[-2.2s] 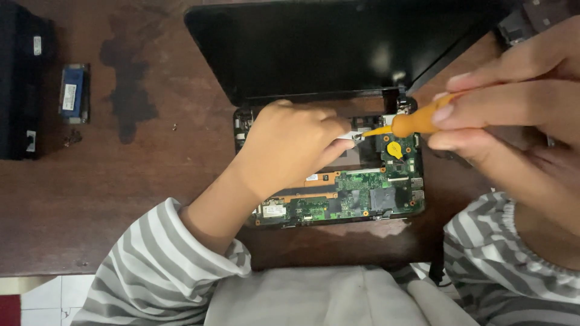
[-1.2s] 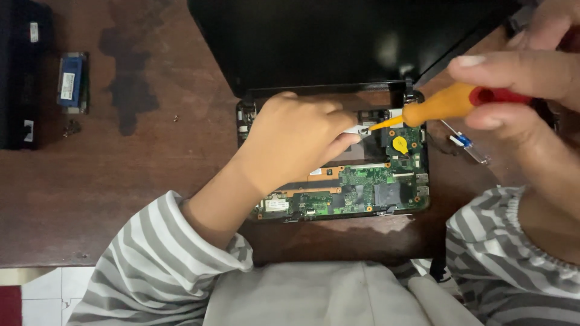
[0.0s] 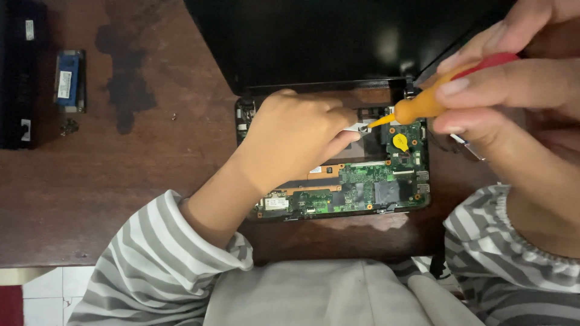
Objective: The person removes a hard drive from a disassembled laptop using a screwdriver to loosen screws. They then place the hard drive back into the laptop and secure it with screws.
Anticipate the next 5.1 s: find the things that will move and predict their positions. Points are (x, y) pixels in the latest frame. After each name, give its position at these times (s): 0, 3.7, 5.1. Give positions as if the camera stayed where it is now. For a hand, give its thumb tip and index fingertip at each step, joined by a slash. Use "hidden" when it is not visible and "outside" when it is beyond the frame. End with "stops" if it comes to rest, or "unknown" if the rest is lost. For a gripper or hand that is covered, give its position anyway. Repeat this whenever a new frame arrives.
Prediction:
yellow screwdriver with red cap: (430, 101) hidden (463, 177)
hard drive in silver caddy: (352, 129) (350, 125) (403, 123)
left hand: (353, 135)/(331, 133) (353, 132)/(328, 128) (380, 145)/(409, 149)

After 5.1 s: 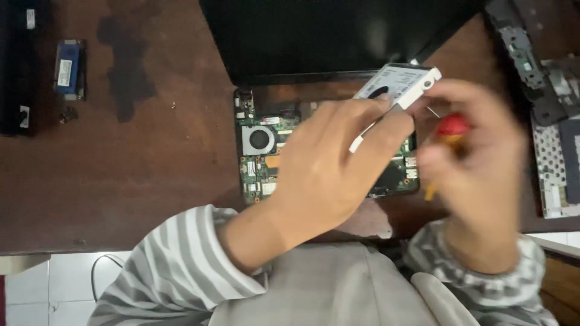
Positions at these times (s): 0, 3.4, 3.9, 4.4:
yellow screwdriver with red cap: (446, 148) hidden hidden (416, 54)
hard drive in silver caddy: (391, 95) (355, 103) (356, 104) (352, 108)
left hand: (371, 118)/(397, 117) (332, 88)/(328, 78) (329, 87)/(329, 83) (325, 88)/(327, 84)

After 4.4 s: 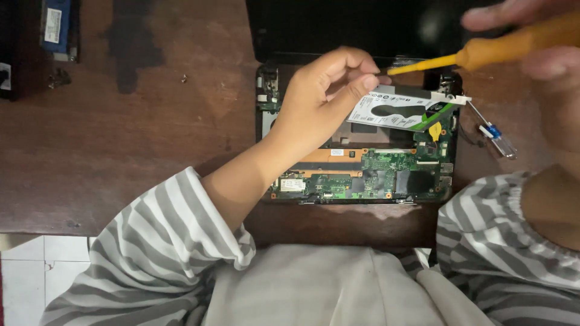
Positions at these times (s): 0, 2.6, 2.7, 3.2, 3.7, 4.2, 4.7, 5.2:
yellow screwdriver with red cap: (494, 51) hidden (482, 104) (479, 95) (470, 95) (471, 95) (477, 92) (480, 82)
hard drive in silver caddy: (403, 109) (419, 120) (420, 120) (417, 117) (419, 117) (423, 115) stops
left hand: (375, 81)/(376, 77) (393, 127)/(385, 88) (393, 125)/(385, 88) (388, 124)/(383, 87) (391, 123)/(384, 87) stops

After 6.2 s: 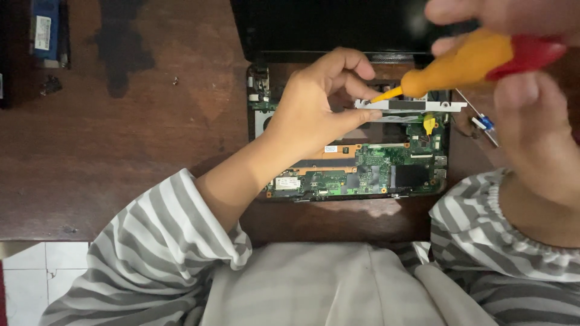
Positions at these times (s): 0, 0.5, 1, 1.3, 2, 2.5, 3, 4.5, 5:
yellow screwdriver with red cap: (455, 68) (450, 71) (447, 60) (444, 73) (432, 61) (444, 44) (431, 56) outside (497, 43)
hard drive in silver caddy: (408, 109) (409, 108) (409, 108) (409, 107) (408, 109) (408, 110) (407, 110) (402, 115) (417, 159)
left hand: (380, 118)/(368, 80) (382, 116)/(368, 78) (382, 116)/(368, 79) (381, 115)/(369, 78) (380, 118)/(369, 80) (378, 119)/(370, 83) (378, 119)/(369, 82) (371, 123)/(373, 106) (371, 152)/(373, 153)
right hand: (486, 81)/(462, 31) (511, 78)/(468, 31) (499, 66)/(451, 23) (478, 81)/(463, 31) (451, 68)/(471, 24) (429, 45)/(485, 2) (429, 51)/(464, 10) outside (490, 49)/(506, 39)

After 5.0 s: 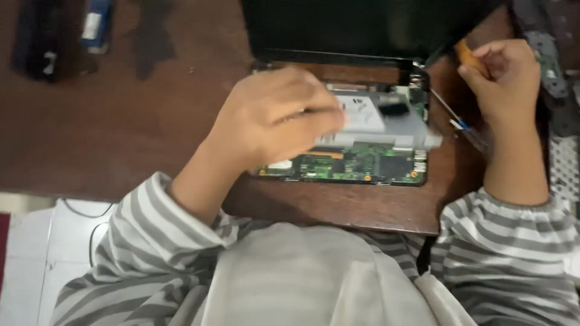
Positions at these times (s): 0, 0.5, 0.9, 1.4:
yellow screwdriver with red cap: (469, 58) (471, 70) (479, 77) (480, 79)
hard drive in silver caddy: (372, 120) (170, 127) (175, 130) (170, 98)
left hand: (336, 115)/(335, 113) (160, 141)/(163, 153) (175, 152)/(168, 146) (185, 137)/(167, 123)
right hand: (464, 64)/(477, 54) (449, 66)/(454, 61) (460, 72)/(461, 73) (462, 72)/(463, 73)

